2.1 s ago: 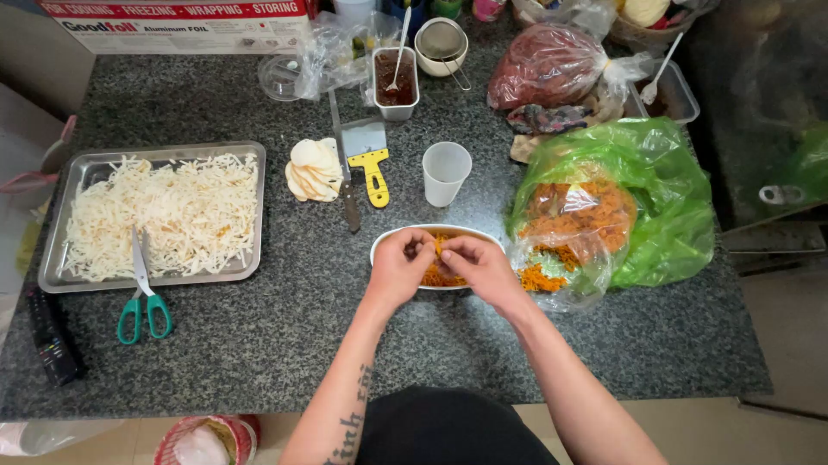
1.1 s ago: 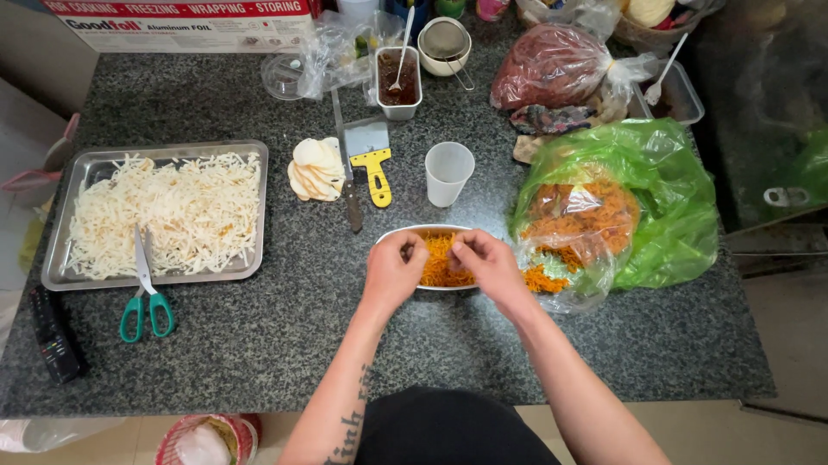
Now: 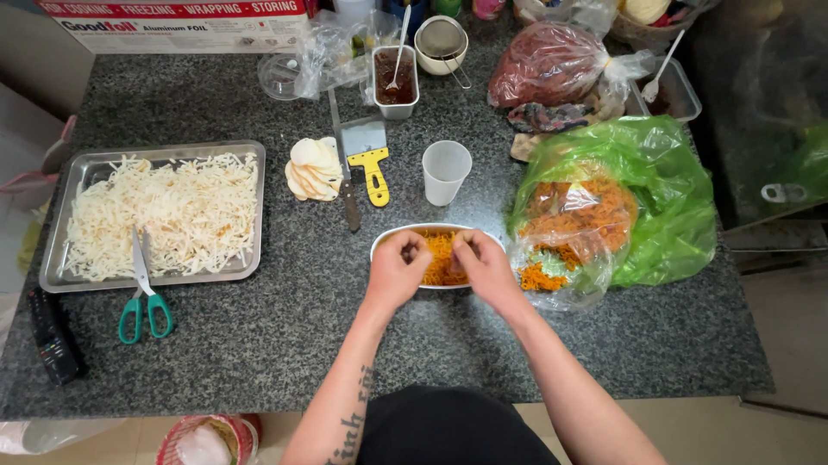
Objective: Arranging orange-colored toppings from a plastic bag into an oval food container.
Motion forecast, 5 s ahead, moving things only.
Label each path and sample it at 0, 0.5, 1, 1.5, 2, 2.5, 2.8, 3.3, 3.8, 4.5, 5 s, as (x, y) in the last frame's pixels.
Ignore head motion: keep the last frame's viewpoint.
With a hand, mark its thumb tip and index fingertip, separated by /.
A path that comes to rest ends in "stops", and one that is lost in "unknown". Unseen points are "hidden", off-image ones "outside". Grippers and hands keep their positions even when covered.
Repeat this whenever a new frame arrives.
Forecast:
right hand: (457, 245)/(451, 247) (446, 252)/(445, 252) (448, 258)/(443, 258) (461, 242)/(458, 243) (442, 254)/(438, 254) (444, 252)/(440, 254) (443, 254)/(445, 251) (459, 246)/(455, 250) (457, 254)/(452, 245) (442, 255)/(441, 256) (447, 253)/(446, 253)

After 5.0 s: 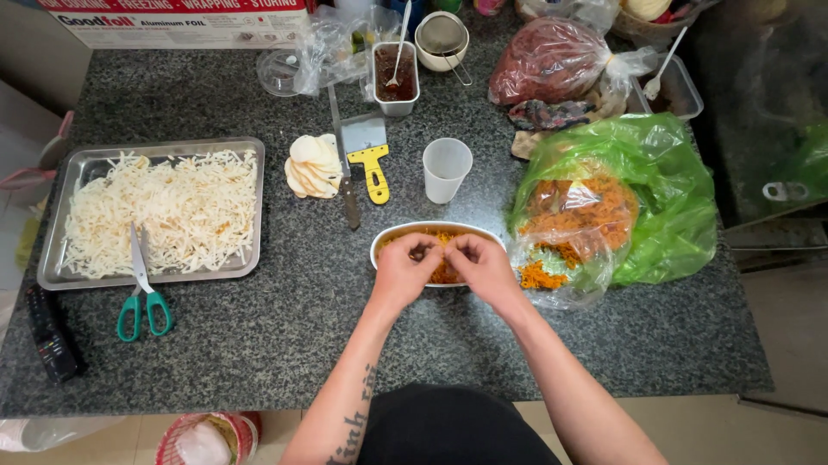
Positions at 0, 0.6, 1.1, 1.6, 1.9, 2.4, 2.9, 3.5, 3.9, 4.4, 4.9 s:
clump of orange shredded topping: (541, 275) (541, 275) (541, 275) (541, 275) (541, 275) (541, 275) (541, 275) (541, 275) (571, 270) (551, 263) (482, 259)
left hand: (443, 254)/(438, 246) (440, 256)/(438, 252) (438, 258)/(434, 257) (441, 262)/(434, 253) (437, 257)/(435, 255) (421, 257)/(415, 257) (415, 250)/(415, 247) (531, 276)/(535, 269) (573, 273)/(576, 256) (555, 259)/(557, 243) (489, 265)/(483, 251)
right hand: (448, 250)/(447, 251) (449, 256)/(447, 255) (447, 262)/(446, 259) (455, 248)/(452, 250) (445, 259)/(445, 261) (459, 255)/(466, 257) (513, 246)/(507, 237) (566, 284)/(567, 271) (593, 275)/(594, 255) (603, 253)/(587, 248) (511, 227)/(478, 228)

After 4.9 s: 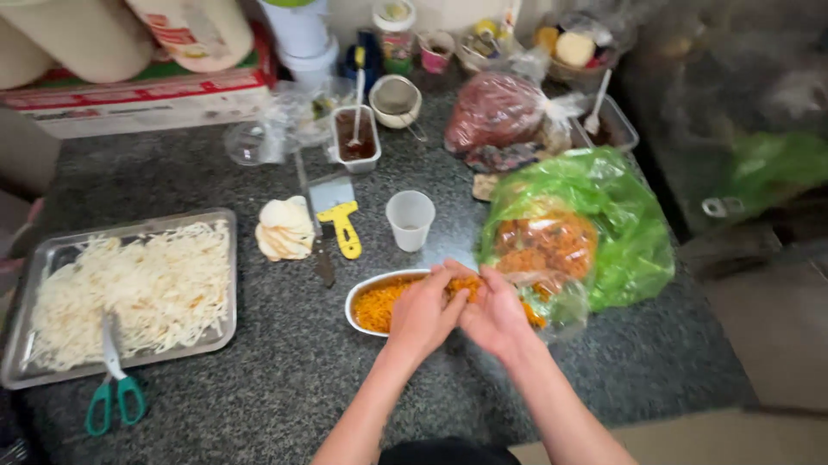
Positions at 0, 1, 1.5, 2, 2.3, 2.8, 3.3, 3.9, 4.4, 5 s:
clump of orange shredded topping: (464, 288) (427, 288) (427, 283) (425, 285) (433, 285) (428, 284) (432, 286) (439, 284) (438, 283) (431, 283)
left hand: (465, 297)/(459, 283) (404, 275)/(407, 274) (419, 283)/(411, 267) (401, 280)/(404, 277) (388, 285)/(390, 280) (409, 286)/(410, 282) (395, 283)/(395, 279) (419, 287)/(418, 279) (420, 285)/(419, 278) (410, 285)/(413, 278)
right hand: (484, 257)/(452, 260) (424, 272)/(421, 277) (431, 270)/(427, 277) (425, 277)/(421, 284) (439, 270)/(429, 274) (425, 276)/(417, 268) (438, 275)/(427, 268) (432, 277)/(426, 267) (433, 276)/(430, 261) (430, 273)/(428, 274)

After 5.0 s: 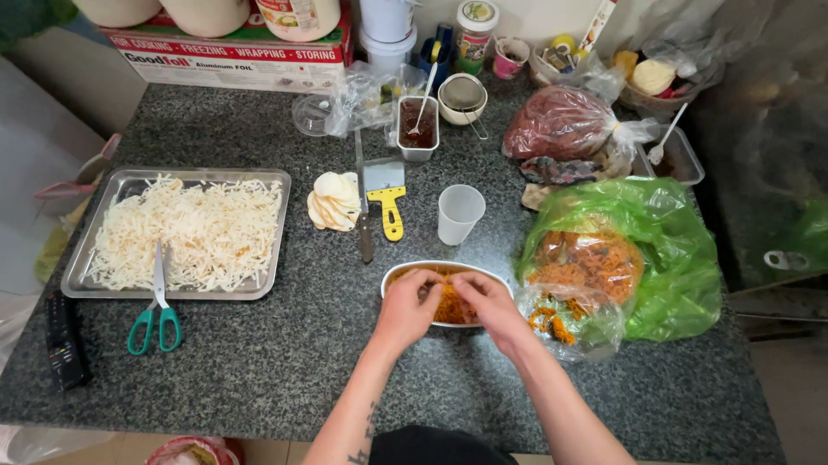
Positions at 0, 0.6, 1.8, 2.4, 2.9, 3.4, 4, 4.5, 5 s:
left hand: (438, 291)/(442, 285) (450, 294)/(449, 289) (458, 300)/(454, 284) (436, 286)/(437, 287) (441, 284)/(443, 283) (444, 289)/(443, 284) (441, 295)/(439, 293) (448, 299)/(444, 297) (436, 291)/(434, 286)
right hand: (458, 283)/(454, 284) (459, 287)/(456, 290) (484, 266)/(462, 274) (466, 285)/(453, 282) (453, 291)/(451, 293) (454, 285)/(453, 284) (452, 298)/(450, 291) (452, 294)/(455, 293) (469, 287)/(463, 283)

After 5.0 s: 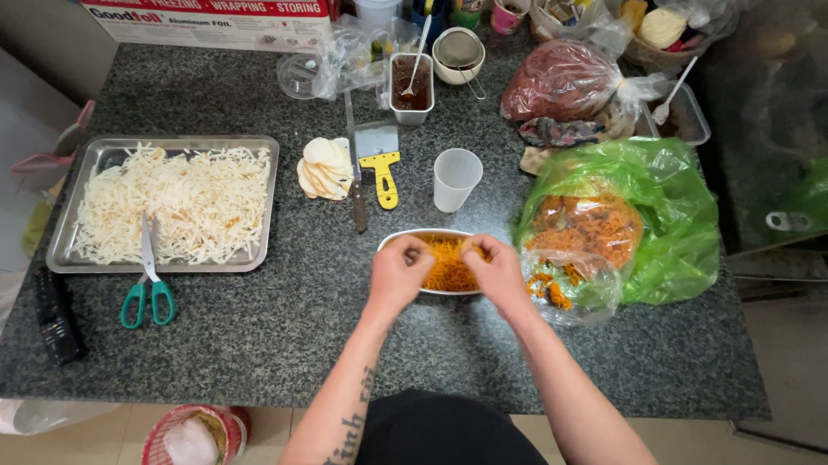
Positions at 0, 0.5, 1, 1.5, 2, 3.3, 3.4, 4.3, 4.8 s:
left hand: (431, 259)/(429, 254) (443, 262)/(441, 254) (439, 261)/(436, 260) (447, 260)/(445, 261) (451, 266)/(449, 254) (426, 246)/(428, 242) (428, 248)/(430, 245) (444, 260)/(447, 250) (430, 258)/(431, 254)
right hand: (465, 255)/(459, 250) (455, 263)/(452, 256) (466, 252)/(462, 248) (458, 254)/(455, 252) (488, 233)/(458, 237) (449, 262)/(446, 259) (455, 258)/(448, 249) (450, 260)/(450, 258) (460, 250)/(459, 252)

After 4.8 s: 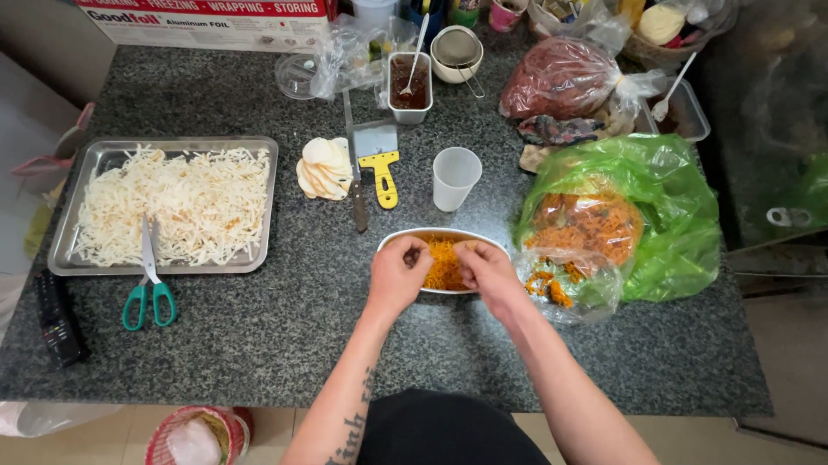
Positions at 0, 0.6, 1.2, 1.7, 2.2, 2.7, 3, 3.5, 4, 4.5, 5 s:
left hand: (427, 258)/(428, 254) (442, 264)/(444, 257) (419, 252)/(417, 256) (437, 261)/(441, 248) (441, 266)/(445, 260) (423, 254)/(423, 257) (444, 265)/(444, 260) (436, 257)/(442, 251) (442, 264)/(439, 261) stops
right hand: (457, 249)/(456, 251) (450, 254)/(449, 258) (454, 255)/(452, 265) (453, 268)/(446, 255) (456, 261)/(454, 227) (466, 257)/(452, 247) (456, 258)/(448, 238) (447, 259)/(445, 257) (458, 253)/(453, 253) (451, 263)/(447, 258) (448, 269)/(446, 264)

